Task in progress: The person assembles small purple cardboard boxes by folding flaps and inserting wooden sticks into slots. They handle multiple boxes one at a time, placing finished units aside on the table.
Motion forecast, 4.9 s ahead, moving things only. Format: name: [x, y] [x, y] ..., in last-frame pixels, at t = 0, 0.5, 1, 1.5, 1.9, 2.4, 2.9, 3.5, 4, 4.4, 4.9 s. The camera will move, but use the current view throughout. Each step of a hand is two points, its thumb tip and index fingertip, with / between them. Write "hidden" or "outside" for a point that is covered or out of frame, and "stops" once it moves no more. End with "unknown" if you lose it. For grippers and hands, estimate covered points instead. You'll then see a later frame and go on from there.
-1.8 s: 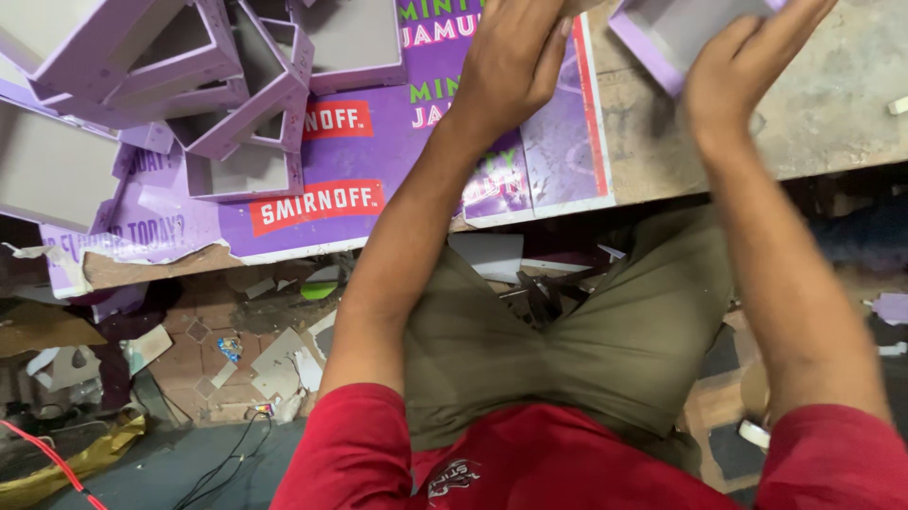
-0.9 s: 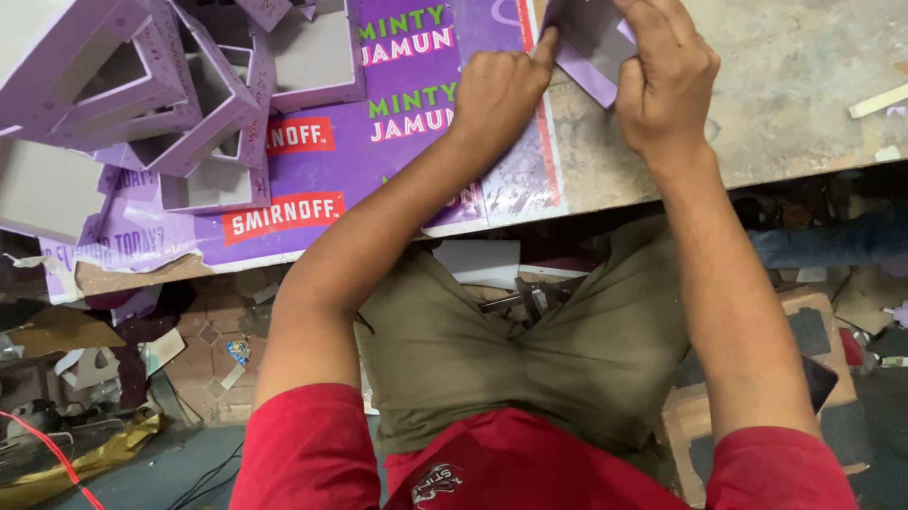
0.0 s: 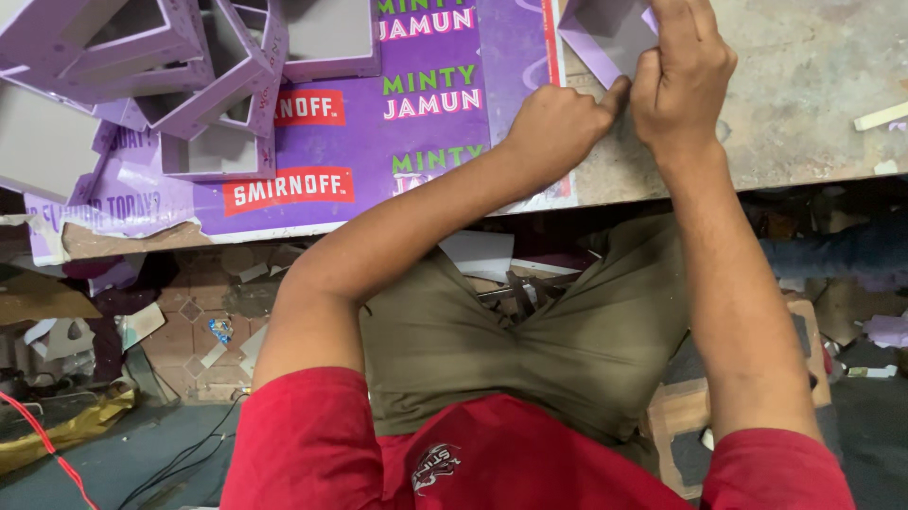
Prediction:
small purple cardboard box: [610, 31] [604, 38] [602, 43] [605, 35] [595, 32] [621, 55] [626, 56] [620, 56] [618, 55] [621, 60] [614, 68]
flat wooden stick: hidden hidden hidden hidden hidden [561, 16] [585, 8] [605, 114] [601, 103] [553, 7] outside
left hand: [583, 115]/[615, 73] [585, 116]/[617, 75] [574, 86]/[601, 44] [540, 41]/[566, 3] [575, 111]/[614, 70] [505, 60]/[546, 11] [527, 32]/outside [559, 138]/[596, 90] [578, 115]/[606, 75] [528, 39]/[546, 10] [522, 26]/outside
right hand: [664, 53]/outside [663, 58]/outside [659, 46]/[653, 18] [649, 52]/outside [645, 55]/outside [593, 128]/[695, 46] [580, 118]/[656, 96] [579, 120]/[655, 93] [575, 120]/[653, 94] [574, 120]/[657, 87] [598, 122]/[599, 106]

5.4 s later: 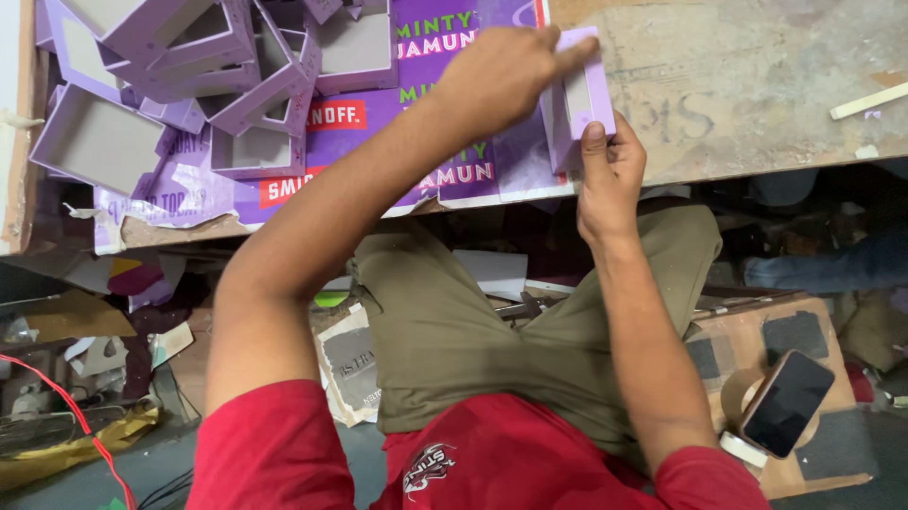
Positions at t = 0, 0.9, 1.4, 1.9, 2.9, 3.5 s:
flat wooden stick: [566, 49] [617, 118] hidden hidden [538, 15] [551, 18]
left hand: [547, 73]/[593, 39] [552, 119]/[614, 90] [575, 91]/[623, 59] [524, 9]/[518, 6] [563, 40]/[567, 32] [572, 43]/[566, 41]
right hand: [595, 125]/[578, 106] [601, 114]/[584, 114] [605, 116]/[580, 103] [599, 112]/[581, 95] [566, 8]/[559, 38] [583, 94]/[565, 49]

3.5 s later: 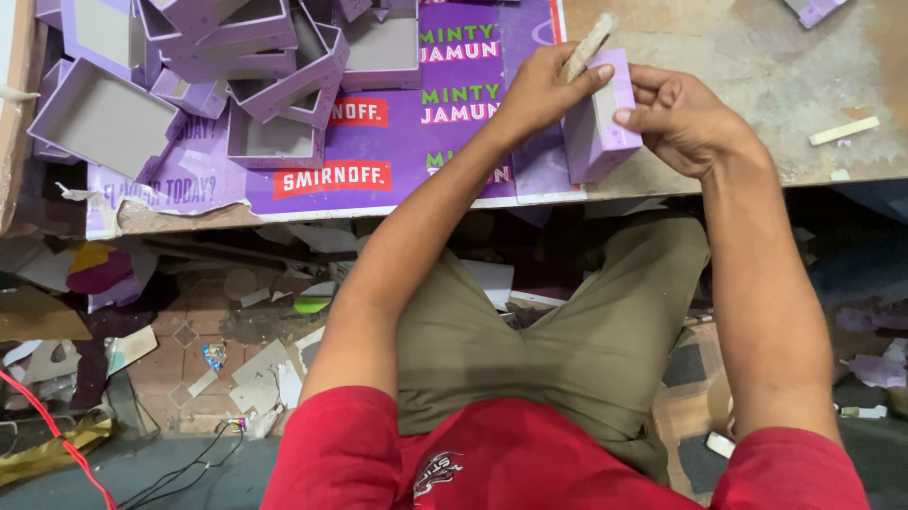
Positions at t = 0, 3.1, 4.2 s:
small purple cardboard box: [600, 116] hidden outside
flat wooden stick: [587, 48] hidden outside
left hand: [608, 72]/[596, 70] [377, 49]/[388, 45] outside
right hand: [618, 119]/[601, 78] [533, 242]/[538, 232] outside

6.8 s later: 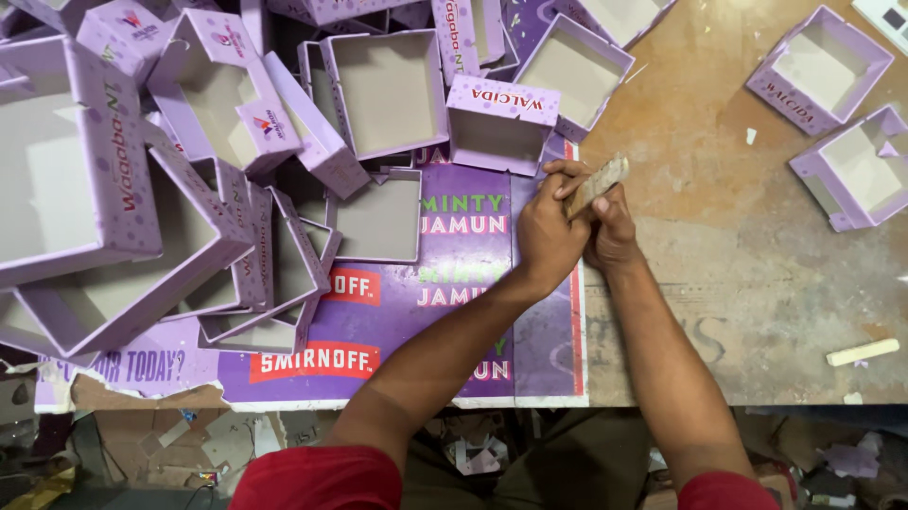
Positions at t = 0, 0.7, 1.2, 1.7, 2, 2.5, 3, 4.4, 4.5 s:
right hand: [602, 204]/[563, 194] [605, 211]/[563, 198] [596, 215]/[562, 195] [589, 220]/[560, 196] [579, 222]/[559, 197] [575, 225]/[558, 198] [566, 230]/[557, 199] stops

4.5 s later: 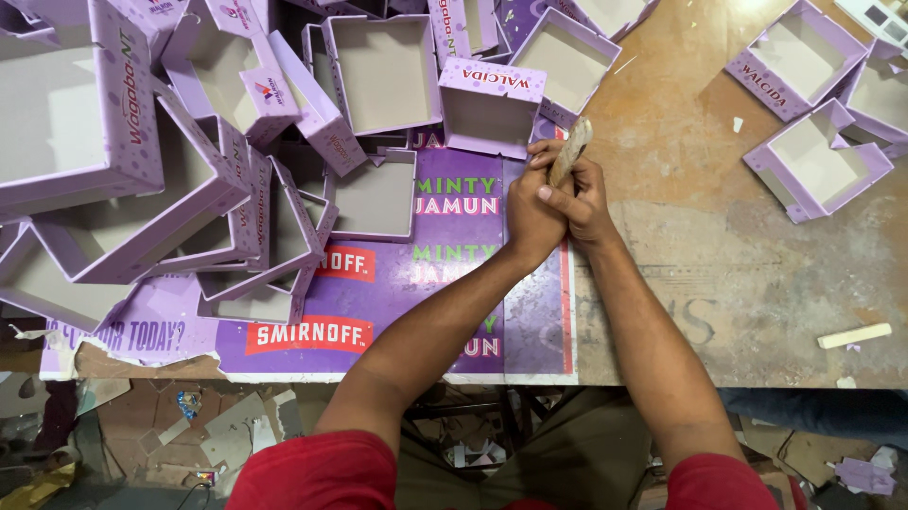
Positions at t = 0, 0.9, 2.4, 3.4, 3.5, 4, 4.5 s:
small purple cardboard box: [817, 160] [817, 160] [817, 160] [817, 160] [817, 160] [815, 168] [717, 167]
right hand: [544, 197]/[538, 169] [544, 195]/[537, 170] [545, 196]/[537, 171] [549, 181]/[538, 172] [559, 177]/[542, 169] [797, 177]/[863, 168] [702, 166]/[711, 166]

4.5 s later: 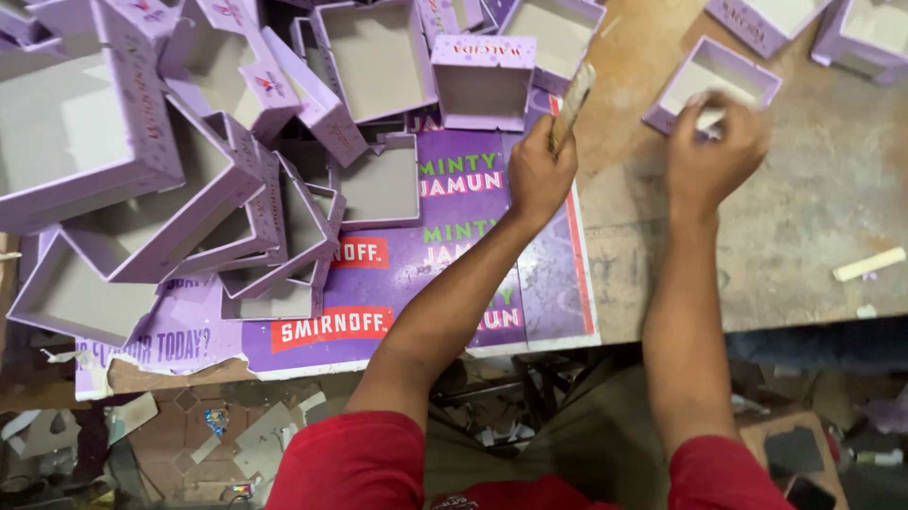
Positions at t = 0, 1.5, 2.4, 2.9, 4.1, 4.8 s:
flat wooden stick: [572, 106] [573, 108] [544, 164] [535, 241] [573, 245] [600, 212]
small purple cardboard box: [712, 96] [624, 240] [618, 253] [634, 290] [687, 246] [674, 234]
left hand: [568, 130]/[557, 136] [582, 128]/[556, 148] [554, 191]/[552, 201] [555, 270]/[540, 252] [552, 265]/[561, 250] [568, 248]/[604, 212]
right hand: [697, 104]/[706, 103] [648, 223]/[649, 215] [647, 263]/[650, 223] [659, 290]/[684, 235] [666, 262]/[683, 227] [653, 222]/[657, 170]

